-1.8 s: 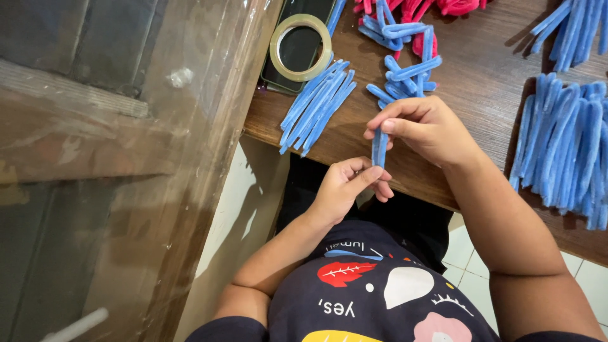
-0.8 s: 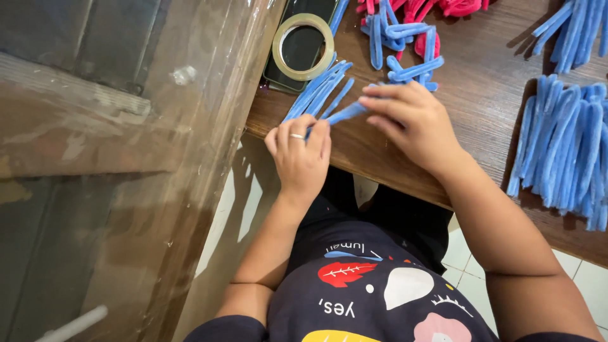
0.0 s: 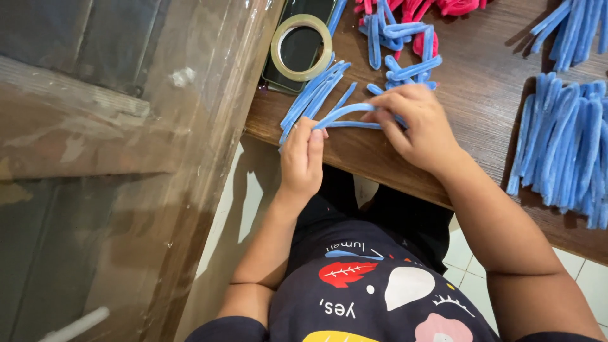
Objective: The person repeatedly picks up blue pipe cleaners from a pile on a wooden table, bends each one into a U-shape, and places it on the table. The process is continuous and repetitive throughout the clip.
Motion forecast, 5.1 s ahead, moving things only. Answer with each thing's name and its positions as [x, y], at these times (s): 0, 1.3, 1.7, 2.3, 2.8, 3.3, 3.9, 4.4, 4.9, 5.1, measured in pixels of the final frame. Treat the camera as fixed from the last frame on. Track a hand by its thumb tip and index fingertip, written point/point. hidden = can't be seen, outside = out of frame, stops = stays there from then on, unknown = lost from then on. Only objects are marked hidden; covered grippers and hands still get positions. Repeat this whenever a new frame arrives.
blue pipe cleaner: [350, 108] [373, 125] [384, 141] [388, 110] [353, 55] stops
blue pipe cleaner: [353, 124] [353, 124] [353, 124] [353, 124] [347, 120] [364, 131] [372, 132] [375, 137] [378, 146] [379, 147]
left hand: [315, 132]/[326, 138] [378, 147]/[389, 155] [389, 161]/[399, 173] [361, 145]/[373, 149] [330, 122]/[332, 122] [362, 139]/[373, 141] [380, 153]/[385, 161] [376, 153]/[377, 174] [391, 162]/[384, 178] [391, 163]/[385, 178]
right hand: [378, 112]/[369, 107] [376, 139]/[373, 142] [390, 125]/[369, 120] [409, 88]/[405, 80] [363, 125]/[363, 116] [371, 138]/[371, 138] [370, 134]/[366, 131] [374, 126]/[367, 115] [376, 132]/[368, 127] [377, 129]/[371, 129]

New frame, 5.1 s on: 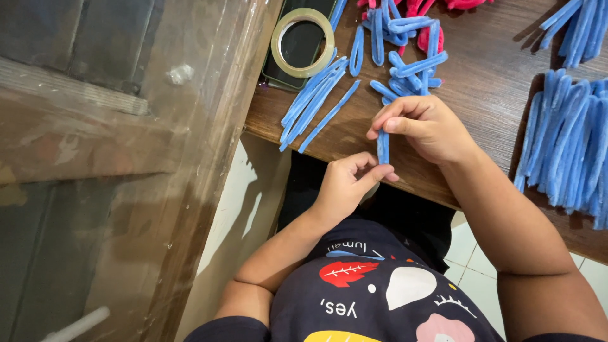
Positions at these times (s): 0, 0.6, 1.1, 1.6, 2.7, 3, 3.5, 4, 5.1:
blue pipe cleaner: [383, 146] [383, 39] stops
blue pipe cleaner: [331, 115] [331, 115] [352, 125] [364, 126] [387, 132] [393, 140] [391, 132] [380, 57] [380, 57]
blue pipe cleaner: hidden hidden hidden hidden hidden hidden hidden [311, 105] [366, 129]
left hand: [395, 163]/[389, 178] [329, 128]/[322, 120] [343, 133]/[340, 130] [348, 130]/[353, 127] [389, 160]/[396, 164] [397, 168]/[402, 174] [386, 161]/[385, 167] [307, 118]/[307, 117] [365, 141]/[372, 139]
right hand: [381, 128]/[374, 127] [417, 78]/[412, 66] [373, 116]/[371, 112] [370, 143]/[363, 142] [396, 118]/[383, 118] [397, 121]/[382, 117] [403, 104]/[393, 100] [412, 84]/[404, 74] [372, 135]/[364, 135]

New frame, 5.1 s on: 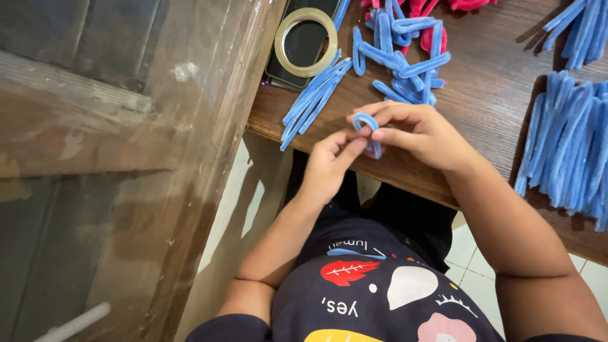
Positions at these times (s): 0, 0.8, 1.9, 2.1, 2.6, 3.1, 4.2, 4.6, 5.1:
blue pipe cleaner: [368, 128] [376, 132] [389, 135] [389, 138] [384, 136] hidden hidden hidden hidden
blue pipe cleaner: hidden hidden hidden hidden hidden [321, 103] [375, 121] [385, 132] [389, 132]
left hand: [366, 140]/[373, 138] [385, 155]/[395, 162] [389, 160]/[402, 171] [388, 162]/[401, 174] [383, 159]/[392, 171] [321, 120]/[314, 112] [367, 138]/[379, 140] [383, 149]/[403, 158] [392, 157]/[406, 163]
right hand: [373, 134]/[366, 134] [377, 133]/[370, 132] [395, 118]/[391, 118] [395, 117]/[382, 114] [388, 121]/[381, 111] [427, 72]/[419, 70] [384, 120]/[375, 125] [390, 126]/[382, 125] [394, 117]/[388, 120]

